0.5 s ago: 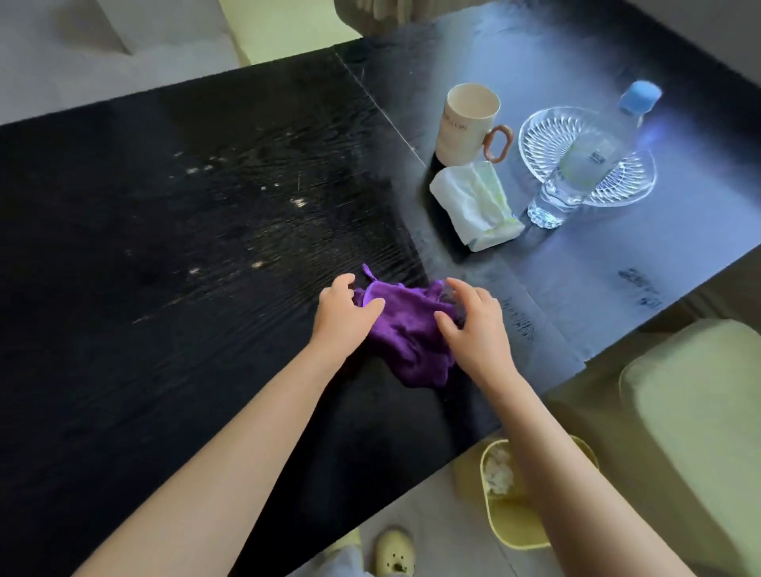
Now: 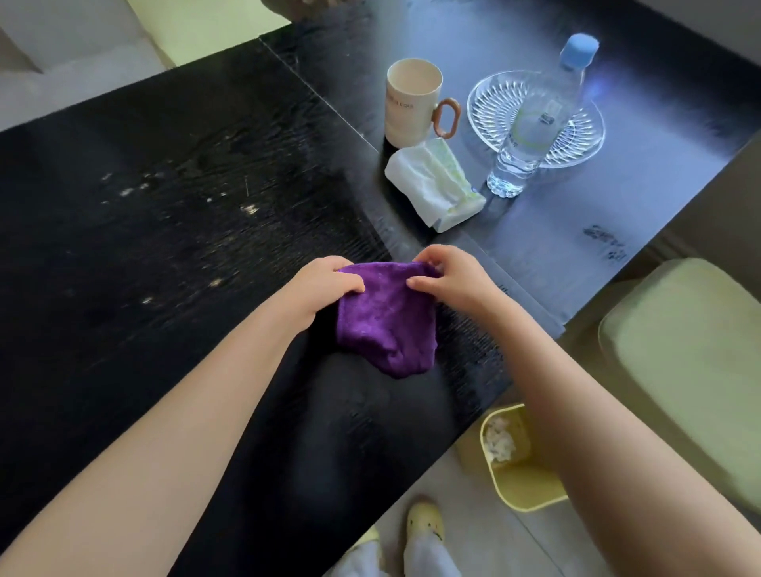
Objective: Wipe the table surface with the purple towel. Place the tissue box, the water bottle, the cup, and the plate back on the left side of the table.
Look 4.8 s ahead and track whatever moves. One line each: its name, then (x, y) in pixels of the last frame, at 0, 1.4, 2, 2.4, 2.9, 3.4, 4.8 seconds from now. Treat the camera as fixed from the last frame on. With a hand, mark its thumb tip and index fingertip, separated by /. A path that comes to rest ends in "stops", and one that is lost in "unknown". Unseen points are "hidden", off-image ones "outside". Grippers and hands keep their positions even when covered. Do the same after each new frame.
purple towel: (388, 315) (571, 265) (550, 245) stops
soft tissue pack: (435, 183) (435, 183) (437, 185) (430, 177) (279, 224) outside outside
water bottle with blue cap: (539, 121) (539, 121) (538, 120) (519, 124) (358, 146) (21, 281) outside
left hand: (362, 287)/(368, 278) (523, 245)/(518, 237) (440, 192)/(397, 205) (439, 191)/(411, 186) (291, 245)/(269, 241) outside outside
right hand: (407, 285)/(410, 272) (561, 214)/(548, 207) (514, 166)/(526, 134) (494, 170)/(505, 141) (352, 203)/(354, 160) (50, 336)/(54, 283) outside

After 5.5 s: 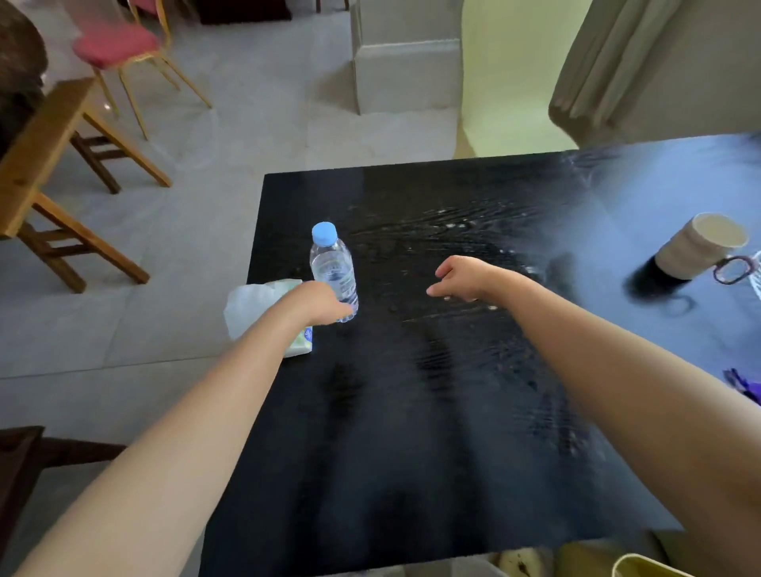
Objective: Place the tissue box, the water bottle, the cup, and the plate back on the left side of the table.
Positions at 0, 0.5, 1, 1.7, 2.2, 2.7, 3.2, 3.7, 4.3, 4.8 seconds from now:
cream cup with orange handle: (699, 246) (699, 246) (699, 246) (706, 246) (705, 244) (613, 232) (473, 262) (416, 303) (358, 330) (350, 322)
clear glass plate: (756, 275) (756, 275) (756, 275) outside (759, 298) (657, 264) (521, 265) (464, 285) (457, 290) (452, 295)
left hand: (348, 306)/(333, 318) (574, 278)/(549, 283) (723, 287)/(695, 289) outside/(759, 282) (728, 260)/(715, 274) (643, 254)/(640, 264) (507, 284)/(506, 295) (450, 330)/(451, 344) (408, 334)/(422, 350) (409, 303)/(413, 312)
right hand: (423, 291)/(434, 276) (611, 288)/(609, 282) (753, 301)/(749, 307) outside outside outside (614, 277)/(616, 268) (546, 293)/(541, 285) (519, 312)/(526, 305) (511, 319)/(521, 311)

